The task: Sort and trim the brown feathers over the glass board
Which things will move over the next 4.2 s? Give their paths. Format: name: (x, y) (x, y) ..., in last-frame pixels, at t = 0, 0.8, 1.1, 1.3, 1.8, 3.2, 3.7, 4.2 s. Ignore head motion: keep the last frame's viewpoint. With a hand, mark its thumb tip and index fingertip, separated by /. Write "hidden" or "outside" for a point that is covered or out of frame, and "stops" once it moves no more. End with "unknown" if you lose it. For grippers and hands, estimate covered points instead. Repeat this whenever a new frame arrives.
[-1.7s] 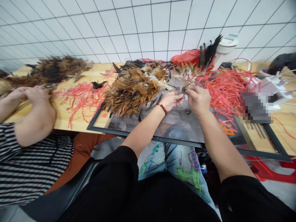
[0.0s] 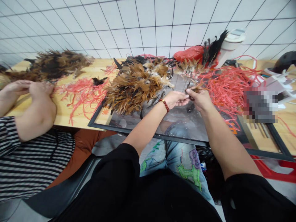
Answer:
small brown feather: (193, 89) (188, 85) (192, 84) (192, 86) (186, 84) (182, 76) (195, 80) (214, 64)
left hand: (191, 96)/(189, 98) (190, 93)/(188, 96) (191, 94)/(192, 97) (192, 90)/(193, 96) (187, 92)/(187, 94) (176, 85)/(177, 84) stops
right hand: (184, 90)/(189, 91) (187, 89)/(190, 93) (190, 89)/(193, 93) (189, 87)/(193, 92) (185, 89)/(188, 92) (182, 80)/(184, 81) (197, 85)/(195, 85) (209, 66)/(210, 70)

